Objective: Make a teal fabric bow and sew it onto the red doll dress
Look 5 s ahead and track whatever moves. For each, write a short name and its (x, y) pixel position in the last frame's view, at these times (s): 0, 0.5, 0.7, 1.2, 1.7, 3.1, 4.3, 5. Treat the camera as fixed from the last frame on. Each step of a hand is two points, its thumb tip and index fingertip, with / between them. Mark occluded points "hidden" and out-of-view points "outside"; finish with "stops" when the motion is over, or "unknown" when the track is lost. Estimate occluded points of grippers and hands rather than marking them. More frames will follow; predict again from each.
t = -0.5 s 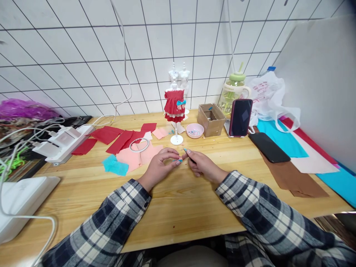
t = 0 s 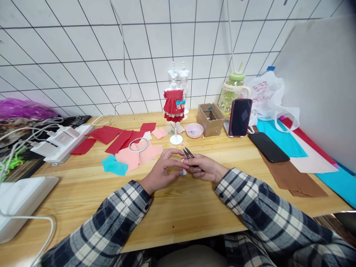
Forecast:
small teal and pink fabric bow piece: (184, 172) (182, 156) (181, 157) (183, 160) (179, 157) (180, 159) (177, 158) (181, 160)
black thread snips: (189, 154) (195, 148) (194, 150) (193, 152) (182, 159) hidden (189, 158) (188, 159)
left hand: (184, 171)/(188, 169) (173, 155)/(177, 151) (182, 161)/(181, 160) (182, 161)/(182, 162) (179, 157)/(177, 160) (181, 160)/(180, 163) (179, 158)/(177, 150) (181, 162)/(181, 156)
right hand: (183, 162)/(184, 162) (186, 153)/(188, 152) (183, 156)/(185, 156) (181, 158)/(184, 157) (182, 159)/(183, 167) (180, 158)/(186, 168) (187, 160)/(187, 158) (184, 157)/(184, 159)

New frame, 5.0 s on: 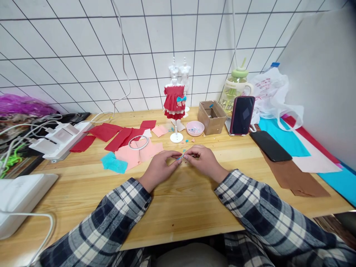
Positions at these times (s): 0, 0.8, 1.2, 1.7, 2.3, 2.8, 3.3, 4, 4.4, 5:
small teal and pink fabric bow piece: (181, 158) (176, 152) (175, 153) (176, 154) (185, 164) (187, 163) (184, 162) (183, 161) (183, 159) (185, 168)
tiny pink fabric scrap: (185, 150) (183, 149) (187, 146) (193, 140) stops
left hand: (181, 161)/(181, 155) (180, 154)/(177, 157) (180, 154)/(176, 157) (179, 154)/(177, 158) (186, 167)/(186, 168) (185, 167)/(187, 166) (184, 165)/(184, 165) (182, 164)/(184, 164) (181, 162)/(182, 163) (183, 170)/(187, 169)
right hand: (184, 156)/(184, 158) (185, 152)/(182, 150) (190, 150)/(189, 151) (191, 153)/(192, 151) (186, 152)/(186, 151) (181, 157)/(182, 157) (182, 157)/(185, 155) (184, 162)/(183, 155) (186, 159)/(185, 154) (182, 164)/(181, 159)

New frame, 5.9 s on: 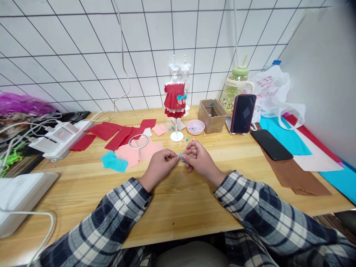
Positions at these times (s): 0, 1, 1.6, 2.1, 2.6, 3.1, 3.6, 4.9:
right hand: (181, 156)/(188, 150) (180, 158)/(187, 152) (181, 158)/(183, 156) (181, 158)/(183, 157) (181, 158)/(181, 157) (181, 158)/(182, 156) (181, 159)/(183, 157) (182, 162)/(182, 162)

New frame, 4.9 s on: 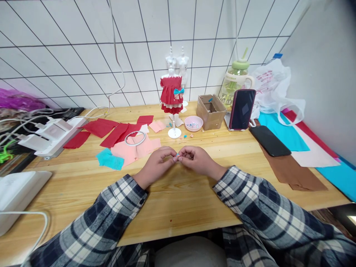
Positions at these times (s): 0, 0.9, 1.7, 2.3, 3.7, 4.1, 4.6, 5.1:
left hand: (180, 158)/(178, 161) (180, 156)/(181, 161) (178, 154)/(176, 155) (179, 155)/(177, 155) (179, 154)/(177, 153) (180, 157)/(177, 156) stops

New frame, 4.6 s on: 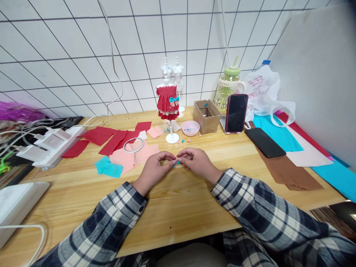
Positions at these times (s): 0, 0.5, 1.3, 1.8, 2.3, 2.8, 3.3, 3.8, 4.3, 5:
small teal and pink fabric bow piece: (179, 162) (179, 162) (177, 161) (175, 161) (176, 162) (173, 163) (172, 164) (171, 163) (176, 159) (176, 160)

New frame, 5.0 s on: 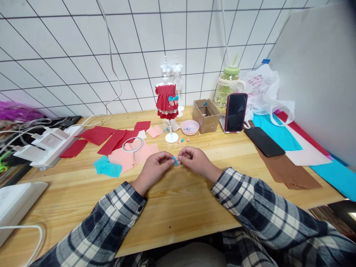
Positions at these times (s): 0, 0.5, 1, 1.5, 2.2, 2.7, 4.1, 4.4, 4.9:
left hand: (177, 161)/(174, 161) (177, 162)/(176, 162) (178, 162)/(176, 159) (179, 161)/(174, 161) (178, 161)/(176, 162) (178, 160)/(175, 161) (178, 163)/(173, 154) (177, 161)/(170, 153) (175, 158)/(168, 151)

